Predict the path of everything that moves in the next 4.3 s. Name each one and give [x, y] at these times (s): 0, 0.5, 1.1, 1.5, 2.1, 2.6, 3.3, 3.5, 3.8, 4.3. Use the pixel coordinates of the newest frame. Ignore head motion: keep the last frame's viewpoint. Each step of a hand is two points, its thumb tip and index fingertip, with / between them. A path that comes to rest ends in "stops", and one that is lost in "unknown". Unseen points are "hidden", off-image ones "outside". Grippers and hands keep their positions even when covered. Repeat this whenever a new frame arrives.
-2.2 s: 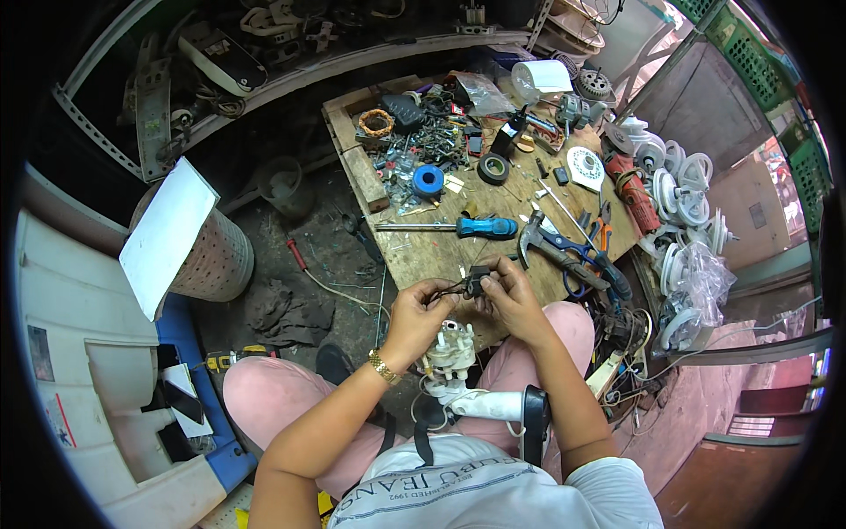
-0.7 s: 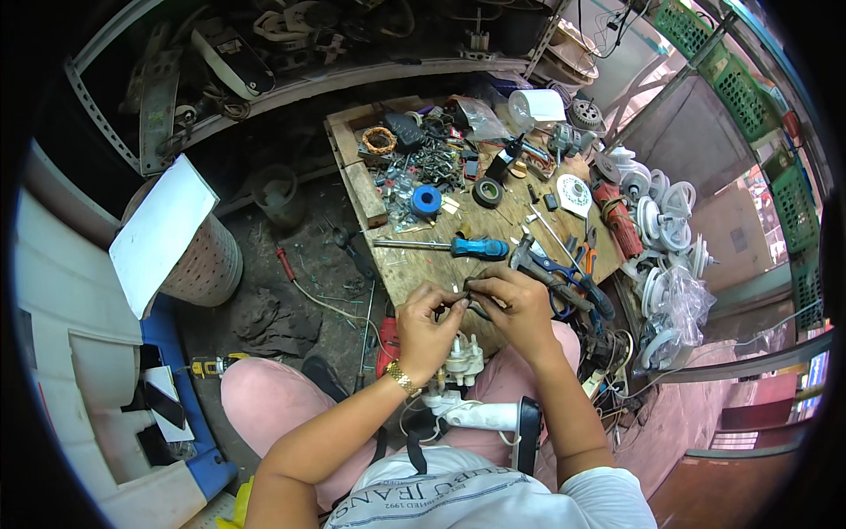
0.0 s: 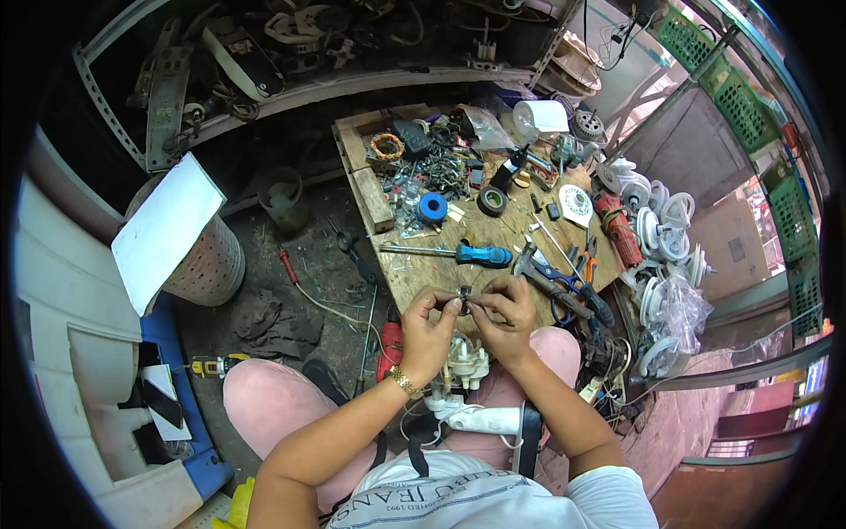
right hand: [473, 309]/[475, 299] [484, 307]/[476, 292] [468, 310]/[462, 286] [478, 311]/[476, 293] [473, 301]/[472, 292] [465, 301]/[467, 298] [467, 301]/[465, 294] [468, 297]/[469, 289] [469, 290]/[471, 285] [463, 289]/[462, 286]

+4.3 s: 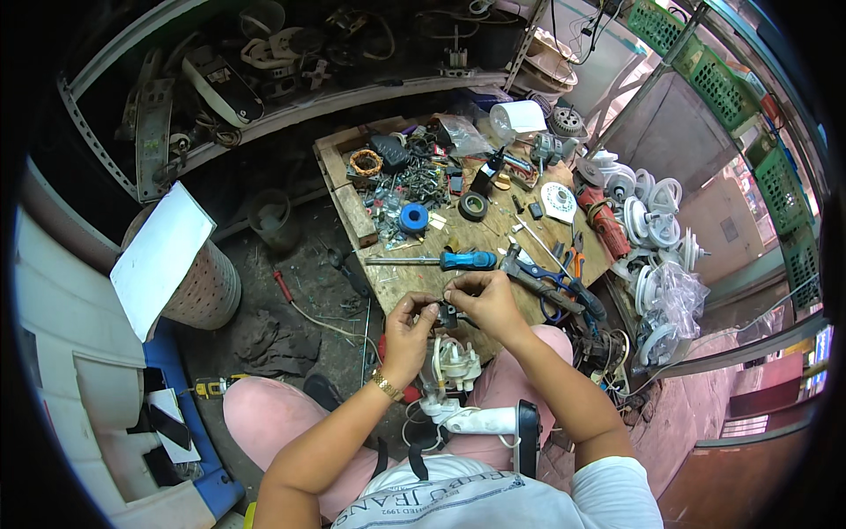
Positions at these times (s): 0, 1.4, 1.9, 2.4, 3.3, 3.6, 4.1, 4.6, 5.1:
blue-handled scissors: [542, 275] [542, 275] [542, 275] [542, 275] [542, 275] [542, 275] [535, 251] [544, 234] [565, 215]
long screwdriver with black and blue handle: [572, 283] [572, 283] [572, 283] [561, 264] [578, 260] [575, 263] [572, 262] [568, 260] [563, 258]
right hand: [448, 295]/[447, 292] [510, 311]/[500, 289] [539, 263]/[542, 261] [528, 262]/[538, 260] [538, 248]/[543, 249] [522, 251]/[537, 244] [522, 233]/[525, 237] [528, 221]/[527, 214] [560, 168]/[541, 167]

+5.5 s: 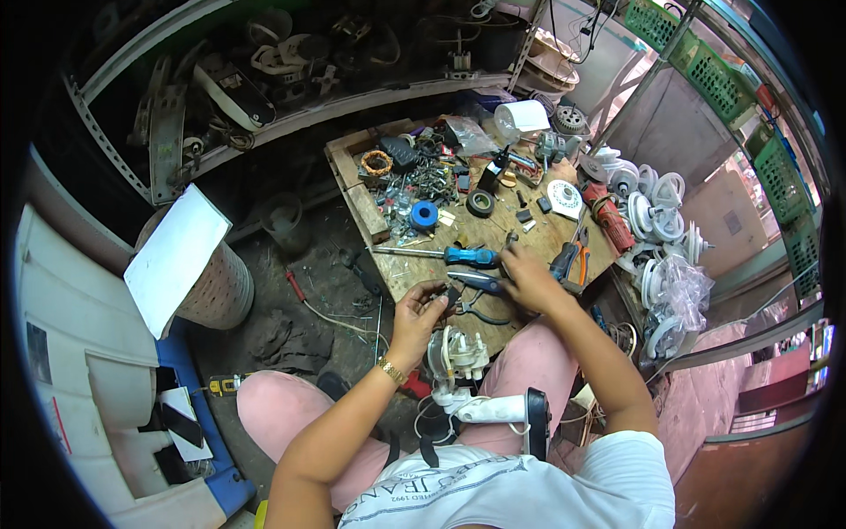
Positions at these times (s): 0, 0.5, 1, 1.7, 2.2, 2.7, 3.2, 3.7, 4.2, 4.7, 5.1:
blue-handled scissors: [486, 284] [492, 293] [511, 279] [477, 299] [476, 296] [484, 275] [462, 267] stops
right hand: [505, 278]/[502, 259] [522, 300]/[507, 276] [523, 315]/[516, 284] [489, 334]/[494, 292] [487, 329]/[492, 295] [499, 307]/[502, 279] [468, 291]/[467, 281] [452, 289]/[452, 283] [452, 288]/[451, 285] [464, 280]/[464, 279] [460, 279]/[457, 278]

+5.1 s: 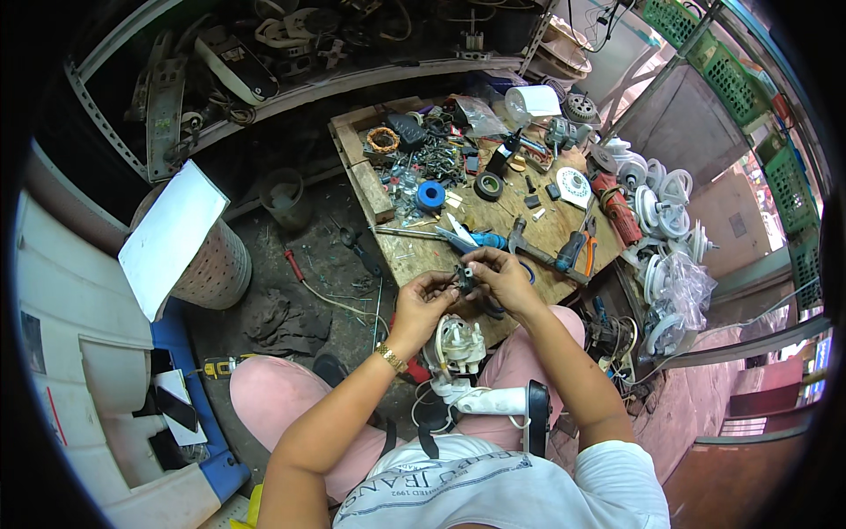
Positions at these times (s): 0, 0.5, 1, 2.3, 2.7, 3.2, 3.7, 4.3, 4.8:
right hand: [467, 264]/[464, 263] [478, 289]/[478, 280] [466, 288]/[468, 280] [477, 281]/[478, 267] [476, 286]/[478, 274] [471, 288]/[476, 280] [475, 289]/[477, 278] [491, 259]/[497, 232] [479, 278]/[479, 248]

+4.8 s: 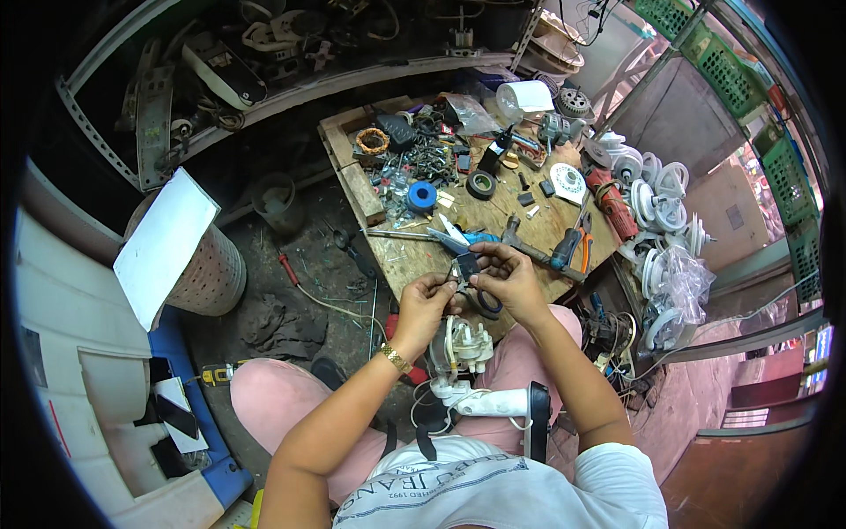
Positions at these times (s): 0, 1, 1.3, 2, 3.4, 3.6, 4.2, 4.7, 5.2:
right hand: [472, 279]/[471, 248] [476, 270]/[478, 252] [475, 270]/[476, 252] [477, 270]/[474, 249] [485, 281]/[482, 255] [483, 279]/[478, 258] [476, 289]/[476, 281] [473, 283]/[475, 274] [474, 279]/[475, 270]

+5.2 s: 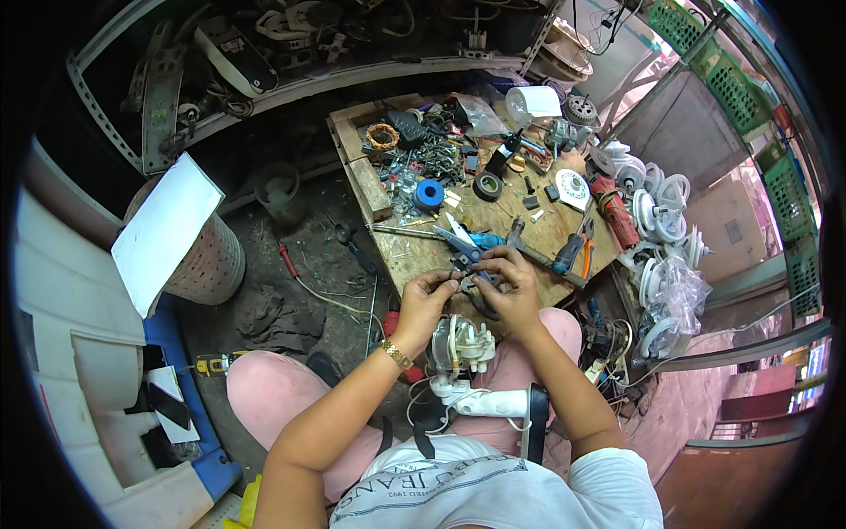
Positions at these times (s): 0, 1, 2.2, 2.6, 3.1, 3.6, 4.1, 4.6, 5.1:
left hand: [455, 282]/[459, 276] [461, 285]/[461, 276] [447, 286]/[442, 271] [444, 285]/[444, 280] [451, 281]/[450, 281] stops
right hand: [478, 278]/[480, 270] [473, 284]/[478, 272] [466, 282]/[464, 264] [463, 275]/[459, 257] [469, 280]/[466, 271] [469, 288]/[463, 276] [471, 283]/[471, 263] [471, 273]/[473, 254] [465, 280]/[463, 270]

